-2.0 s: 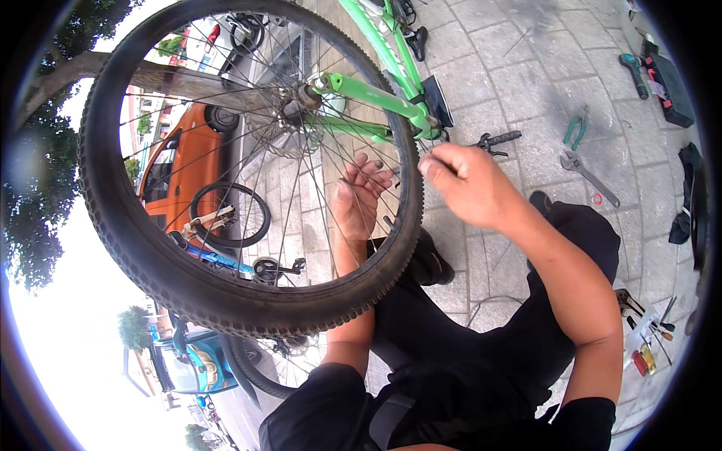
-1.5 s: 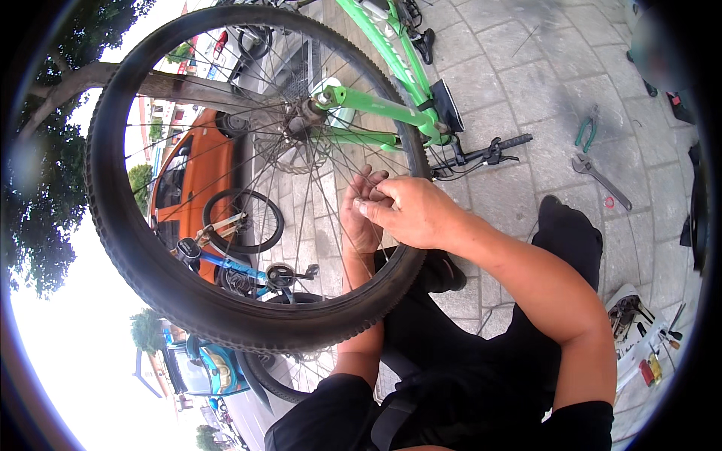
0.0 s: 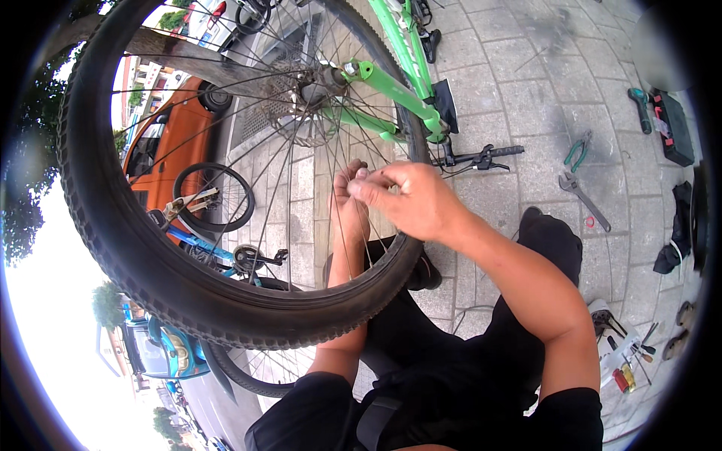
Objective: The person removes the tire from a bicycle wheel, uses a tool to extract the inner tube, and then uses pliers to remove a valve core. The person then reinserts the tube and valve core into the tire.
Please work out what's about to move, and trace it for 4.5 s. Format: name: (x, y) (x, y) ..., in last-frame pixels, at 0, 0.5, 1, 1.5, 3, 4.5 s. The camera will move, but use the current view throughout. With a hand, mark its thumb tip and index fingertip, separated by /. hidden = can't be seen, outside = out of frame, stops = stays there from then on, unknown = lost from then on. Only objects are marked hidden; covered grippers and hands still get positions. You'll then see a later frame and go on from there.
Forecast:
left hand: (360, 173)/(358, 162) (354, 177)/(360, 166) (364, 176)/(360, 165) (351, 180)/(358, 168) (358, 185)/(354, 175) (355, 188)/(348, 178)
right hand: (359, 190)/(379, 194) (340, 203)/(371, 206) (368, 191)/(391, 193) (316, 202)/(369, 221) (359, 176)/(395, 189) (356, 179)/(387, 192)

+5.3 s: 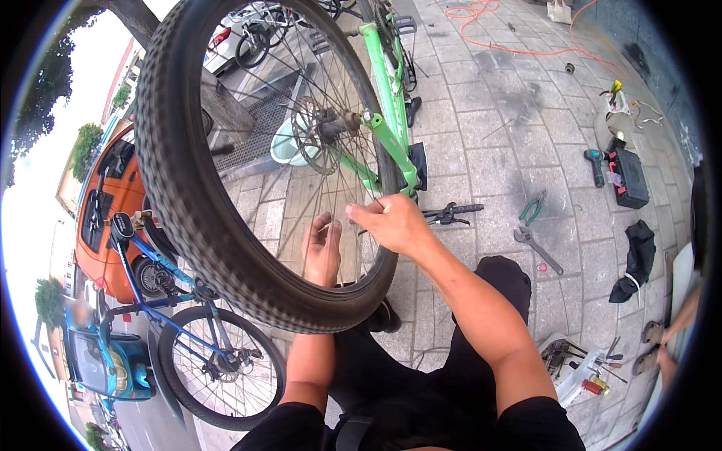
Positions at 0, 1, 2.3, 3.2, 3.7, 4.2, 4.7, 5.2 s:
left hand: (335, 225)/(330, 218) (337, 227)/(330, 217) (336, 224)/(333, 215) (339, 225)/(345, 207) (308, 217)/(320, 199) (333, 218)/(344, 191) (315, 221)/(346, 200) (323, 218)/(352, 200)
right hand: (352, 210)/(377, 226) (346, 196)/(362, 219) (342, 202)/(362, 224) (367, 249)/(364, 252) (395, 217)/(406, 231) (397, 209)/(408, 222) (406, 190)/(414, 209) (424, 169)/(421, 193)

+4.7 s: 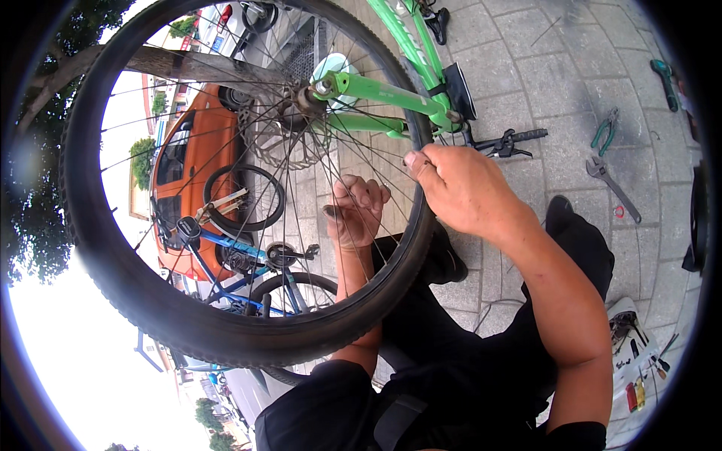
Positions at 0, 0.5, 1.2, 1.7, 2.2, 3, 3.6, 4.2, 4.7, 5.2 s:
bicycle wheel with black knobby tire: (263, 160) (263, 160) (263, 160) (263, 160) (263, 160) (261, 165) (263, 157) (255, 165) (260, 158) (270, 142)
thin metal spoke: hidden (351, 226) (410, 277) (440, 302) (398, 304) (289, 191) (294, 174) (287, 175) (288, 168) (291, 164)
left hand: (320, 214)/(352, 179) (329, 207)/(361, 174) (410, 284)/(409, 274) (444, 309)/(449, 302) (354, 297)/(357, 297) (271, 217)/(274, 212) (272, 196)/(275, 193) (268, 207)/(275, 202) (271, 200)/(276, 195) (272, 196)/(276, 192)
right hand: (413, 159)/(435, 176) (434, 125)/(441, 154) (484, 257)/(483, 245) (450, 308)/(446, 277) (428, 316)/(431, 307) (419, 293)/(412, 265) (395, 321)/(386, 297) (395, 318)/(384, 295) (400, 314)/(388, 288) (398, 312)/(389, 289)

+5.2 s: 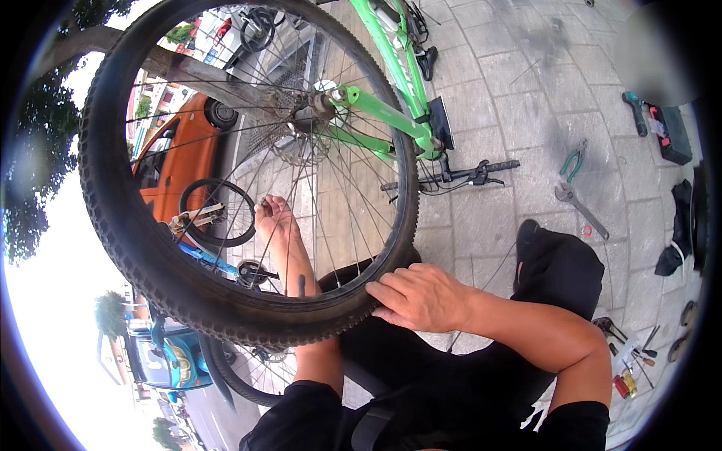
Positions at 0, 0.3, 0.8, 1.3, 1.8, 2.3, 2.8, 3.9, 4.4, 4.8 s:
bicycle wheel with black knobby tire: (269, 147) (265, 156) stops
thin metal spoke: (276, 178) (270, 178) (262, 178) (262, 174) (268, 160) (269, 154) (282, 146) stops
left hand: (255, 207)/(259, 203) (251, 199)/(258, 198) (242, 199)/(249, 196) (249, 189)/(250, 189) (253, 172)/(259, 171) (252, 169)/(258, 168) (257, 165)/(263, 163) (251, 162)/(253, 160) (247, 167)/(250, 167) (248, 174)/(251, 171)
right hand: (383, 316)/(376, 290) (380, 318)/(374, 293) (383, 317)/(375, 292) (385, 312)/(377, 289) (386, 314)/(376, 289) (390, 309)/(382, 288) (360, 140)/(363, 137) (369, 141)/(329, 119) (358, 150)/(332, 119) (351, 148)/(331, 121)

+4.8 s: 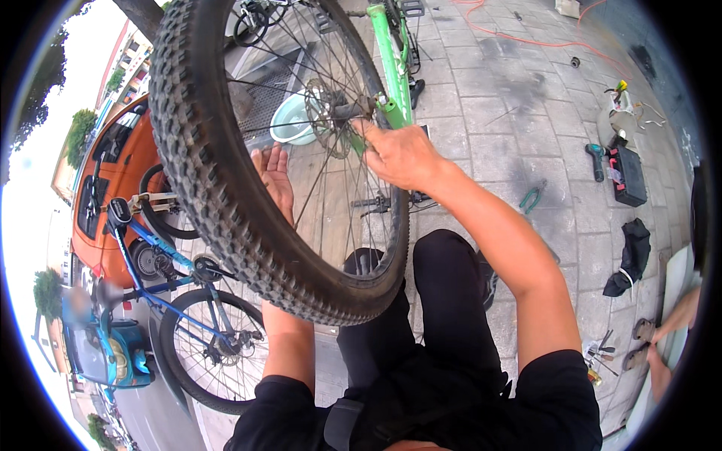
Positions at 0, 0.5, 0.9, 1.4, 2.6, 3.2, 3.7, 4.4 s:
thin metal spoke: (307, 135) (293, 140) (333, 130) (314, 137) (295, 138) (297, 140) (293, 141) (309, 134)
left hand: (254, 155)/(257, 152) (240, 154)/(248, 156) (242, 151)/(250, 153) (243, 158)/(252, 160) (231, 151)/(234, 154) (238, 154)/(240, 154) (239, 154)/(244, 155) (251, 149)/(257, 153)
right hand: (373, 150)/(360, 122) (372, 151)/(357, 123) (387, 144)/(382, 135) (374, 143)/(354, 130) (357, 145)/(342, 129) (357, 156)/(341, 130) (356, 153)/(343, 130) (360, 123)/(373, 147)

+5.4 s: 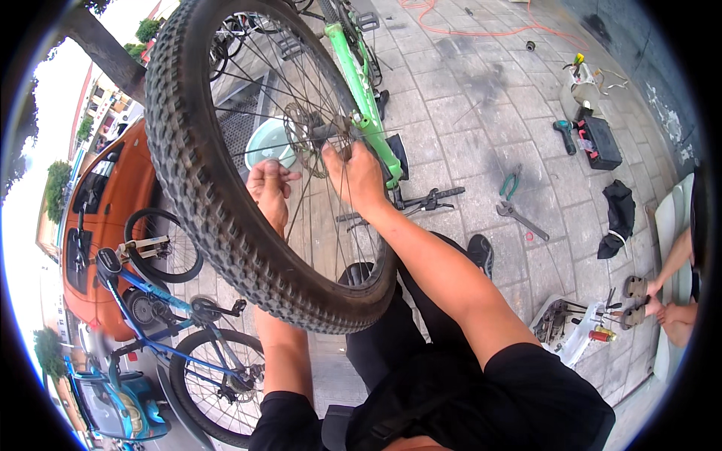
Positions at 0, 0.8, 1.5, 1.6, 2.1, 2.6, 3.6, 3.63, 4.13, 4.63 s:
bicycle wheel with black knobby tire: (288, 152) (321, 145) (420, 142) (416, 146) (358, 217) (292, 243) (346, 180) (360, 178) (331, 202) (373, 160)
thin metal spoke: (302, 149) (342, 130) (366, 133) (366, 132) (364, 154) (392, 161) (422, 138) (431, 143) (360, 171) (360, 188)
green bicycle fork with handlebar: (381, 147) (409, 143) (447, 143) (443, 144) (411, 162) (357, 191) (357, 186) (367, 185) (403, 170) (459, 156)
left hand: (279, 164)/(284, 165) (143, 190)/(180, 122) (182, 190)/(184, 82) (181, 186)/(187, 80) (185, 170)/(186, 70) (179, 46)/(212, 46) (188, 81)/(227, 33) (203, 76)/(242, 26) (138, 96)/(197, 47) (118, 121)/(178, 63)
right hand: (330, 149)/(345, 160) (389, 138)/(378, 126) (420, 138)/(404, 133) (416, 134)/(404, 131) (405, 174)/(397, 172) (404, 174)/(405, 168) (452, 161)/(448, 151) (458, 166)/(454, 156) (397, 196)/(385, 193) (398, 221)/(385, 217)

